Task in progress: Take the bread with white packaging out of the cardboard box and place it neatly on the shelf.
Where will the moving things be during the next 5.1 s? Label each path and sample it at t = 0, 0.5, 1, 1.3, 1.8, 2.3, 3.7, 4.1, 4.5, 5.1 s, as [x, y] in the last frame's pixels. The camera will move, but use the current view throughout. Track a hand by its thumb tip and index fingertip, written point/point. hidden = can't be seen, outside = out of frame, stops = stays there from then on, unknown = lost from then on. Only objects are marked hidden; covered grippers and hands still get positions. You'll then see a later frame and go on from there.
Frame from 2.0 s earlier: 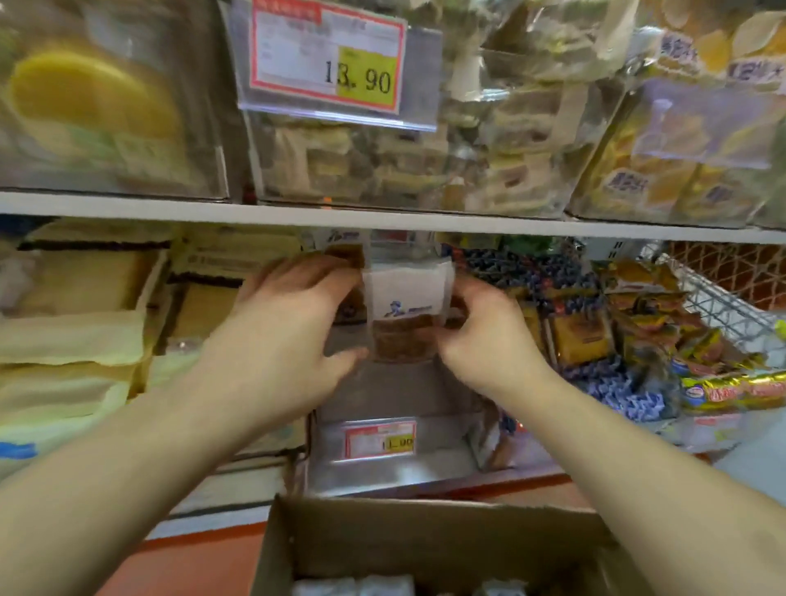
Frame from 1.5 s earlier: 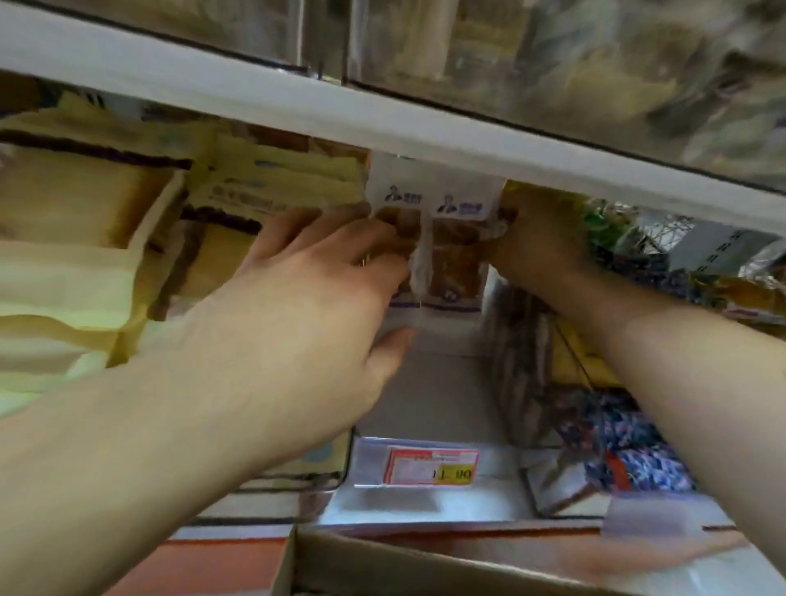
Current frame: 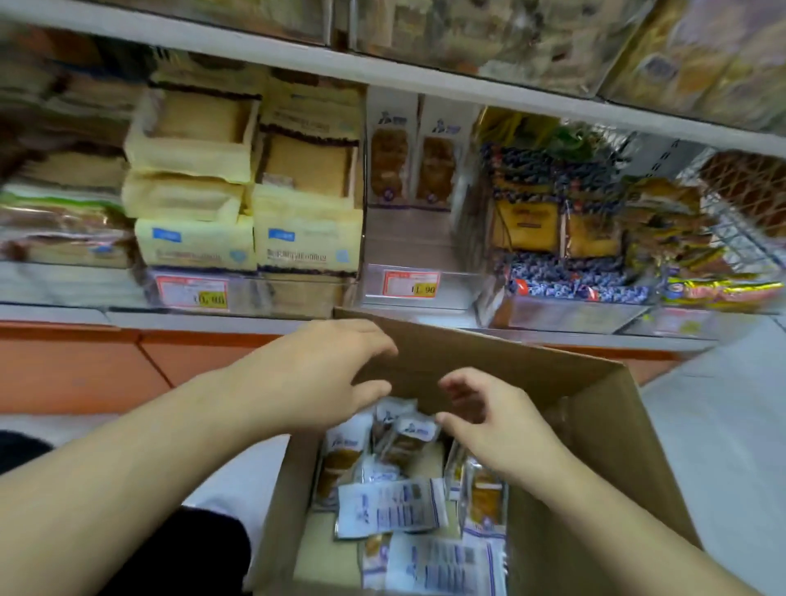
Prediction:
white-wrapped bread packet: [407, 441] [403, 443] [411, 449] [430, 416] [483, 211] [452, 193] [457, 176] [448, 169] stops
white-wrapped bread packet: [393, 412] [393, 412] [393, 412] [393, 412] [393, 412] [393, 412] [393, 412] [393, 412] [393, 412] [398, 443]
right hand: [435, 418]/[435, 385] [426, 441]/[424, 420] [427, 423]/[424, 429] [479, 362]/[472, 370] [600, 309]/[604, 287] [596, 324]/[588, 295] [539, 367]/[535, 364] [482, 403]/[471, 386] [422, 420]/[417, 384] [411, 425]/[408, 432]

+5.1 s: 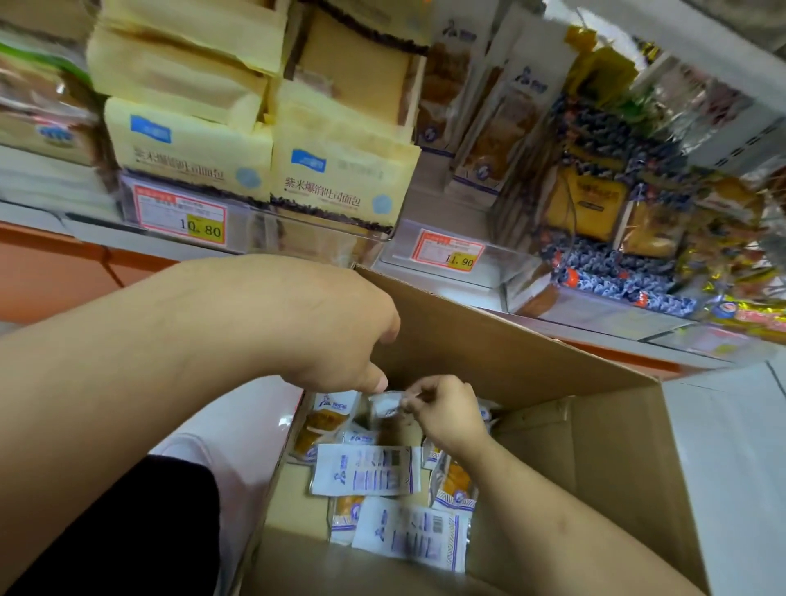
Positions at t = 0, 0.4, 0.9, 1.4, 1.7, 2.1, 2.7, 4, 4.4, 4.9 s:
white-wrapped bread packet: [392, 417] [431, 428] [552, 284] [496, 156] [455, 100] [447, 84] stops
white-wrapped bread packet: [323, 425] [323, 425] [323, 425] [323, 425] [323, 425] [323, 425] [323, 425] [322, 434] [369, 407] [518, 378]
left hand: [387, 384]/[391, 345] [441, 411]/[446, 338] [573, 310]/[579, 244] [442, 191]/[475, 92] [402, 212]/[419, 149] [399, 223]/[415, 156] [419, 200]/[449, 134] [352, 389]/[377, 332] [397, 371]/[417, 306] [539, 391]/[552, 325]
right hand: [408, 400]/[404, 407] [474, 403]/[473, 404] [562, 321]/[586, 253] [502, 163]/[513, 132] [461, 106]/[462, 85] [457, 93]/[489, 57] [470, 123]/[522, 66] [339, 426]/[348, 425] [401, 387]/[422, 383] [595, 348]/[627, 358]

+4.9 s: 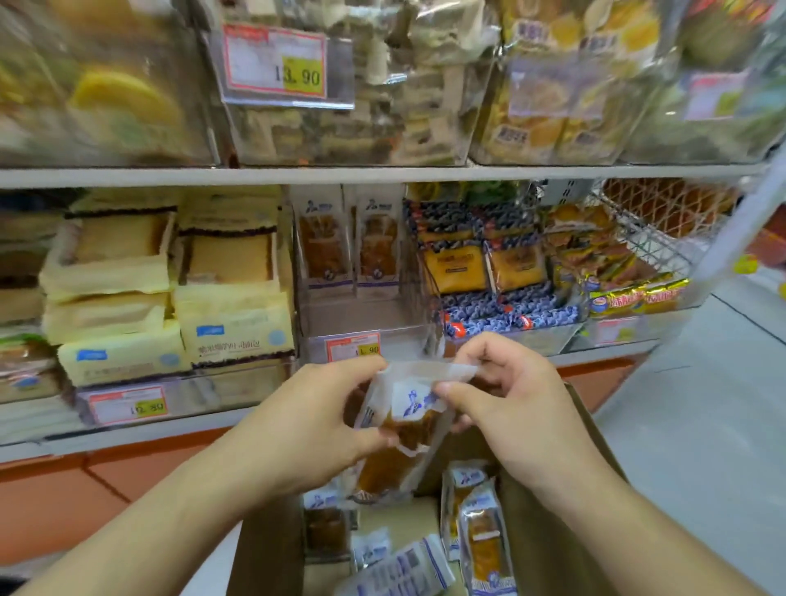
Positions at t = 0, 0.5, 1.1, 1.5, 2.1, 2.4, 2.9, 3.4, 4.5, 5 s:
white-wrapped bread packet: [403, 433] [411, 278] [384, 270] [383, 254] [385, 255] [381, 248] stops
white-wrapped bread packet: [325, 522] [325, 522] [325, 522] [325, 522] [325, 522] [325, 522] [325, 522] [326, 518] [389, 477] [404, 401]
left hand: [408, 438]/[408, 382] [431, 307]/[432, 251] [393, 264]/[369, 222] [386, 246]/[364, 203] [390, 244]/[350, 190] [405, 281]/[386, 222] [307, 477]/[333, 422] [291, 481]/[320, 421] [374, 489]/[375, 405] [419, 433]/[430, 369]
right hand: [440, 387]/[457, 387] [497, 336]/[505, 310] [496, 370]/[495, 356] [478, 375]/[477, 360] [469, 387]/[467, 368] [468, 401]/[467, 395] [402, 476]/[390, 445] [337, 505]/[331, 480] [409, 421]/[414, 429] [430, 390]/[433, 338]

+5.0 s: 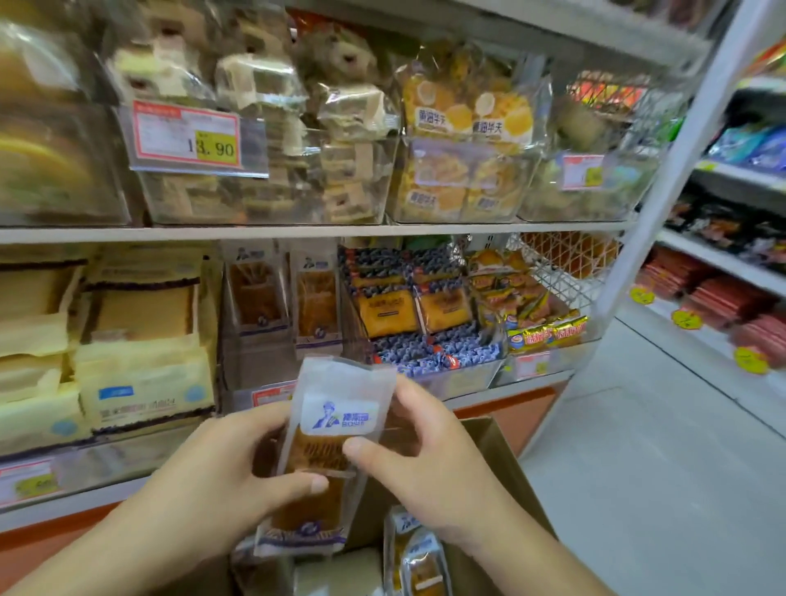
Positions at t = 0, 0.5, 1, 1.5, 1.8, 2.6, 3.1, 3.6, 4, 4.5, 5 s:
white-wrapped bread packet: [324, 455] [306, 336] [274, 310] [256, 292] stops
white-wrapped bread packet: [266, 562] [266, 562] [266, 562] [266, 562] [266, 562] [266, 562] [259, 564] [264, 587] [289, 532] [323, 402] [318, 324]
left hand: [335, 489]/[346, 422] [237, 388]/[240, 307] [198, 404]/[209, 337] [202, 372]/[214, 313] [198, 400]/[209, 344] [236, 517]/[258, 444] [217, 536]/[247, 459] [224, 537]/[245, 477] [271, 549]/[287, 448] [315, 433]/[322, 382] [328, 334]/[315, 300]
right hand: [346, 443]/[350, 389] [296, 360]/[300, 325] [272, 297]/[274, 279] [260, 300]/[258, 277] [264, 297]/[277, 266] [300, 504]/[304, 477] [270, 582]/[259, 531] [278, 569]/[259, 570] [304, 505]/[305, 495] [394, 411]/[389, 365] [434, 401]/[431, 369]

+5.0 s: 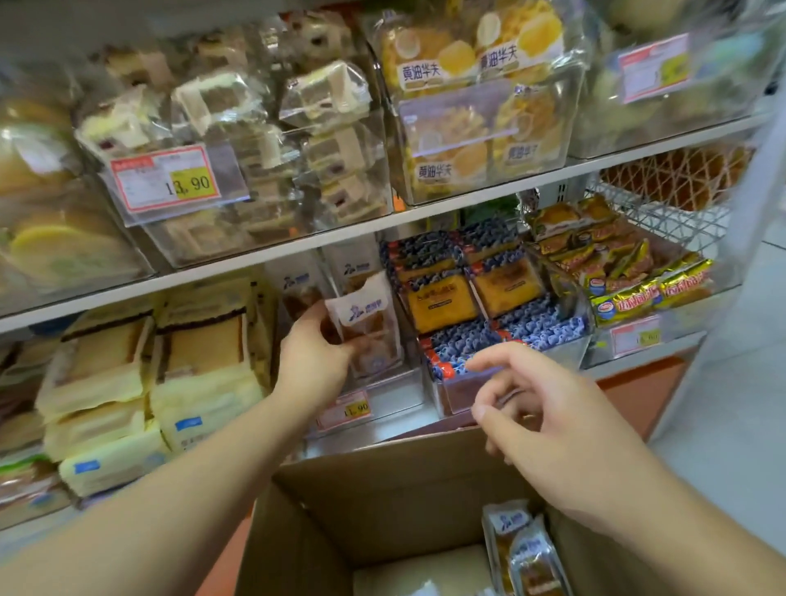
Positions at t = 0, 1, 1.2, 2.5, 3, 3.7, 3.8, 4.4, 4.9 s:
white-wrapped bread packet: [367, 328] [361, 317] stops
white-wrapped bread packet: outside outside outside outside [406, 551] [407, 453] [422, 426] [380, 457] [344, 314]
left hand: [370, 339]/[352, 307] [372, 339]/[331, 276] [381, 383]/[353, 305] [319, 560]/[336, 521] [340, 542]/[342, 487] [352, 444]/[327, 408] [369, 447]/[336, 420] [363, 483]/[360, 425] [267, 401]/[257, 331]
right hand: [482, 407]/[468, 372] [468, 441]/[451, 408] [461, 459]/[442, 423] outside [404, 538]/[413, 536] [398, 509]/[389, 461] [407, 470]/[409, 421] [400, 466]/[399, 399] [329, 342]/[330, 300]

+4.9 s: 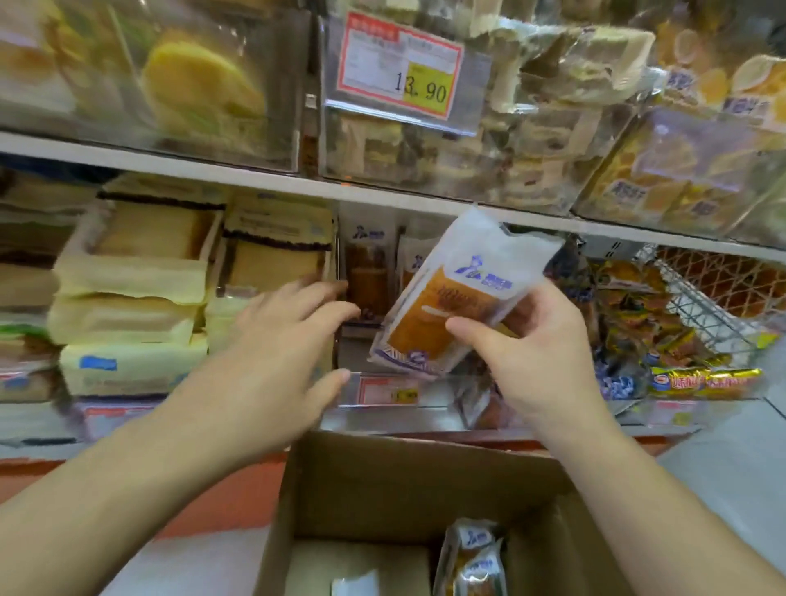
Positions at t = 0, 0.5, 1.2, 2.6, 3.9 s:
white-wrapped bread packet: [457, 299] [370, 286] [374, 283] [470, 374] [470, 374]
white-wrapped bread packet: [483, 576] [483, 576] [483, 576] outside [524, 370]
left hand: [366, 366]/[374, 283] [339, 374]/[357, 294] [341, 371]/[362, 288] [484, 571]/[486, 554] [556, 376]/[545, 336]
right hand: [450, 325]/[475, 283] [365, 296]/[377, 265] [383, 294]/[415, 247] [633, 565]/[653, 492] [550, 392]/[561, 340]

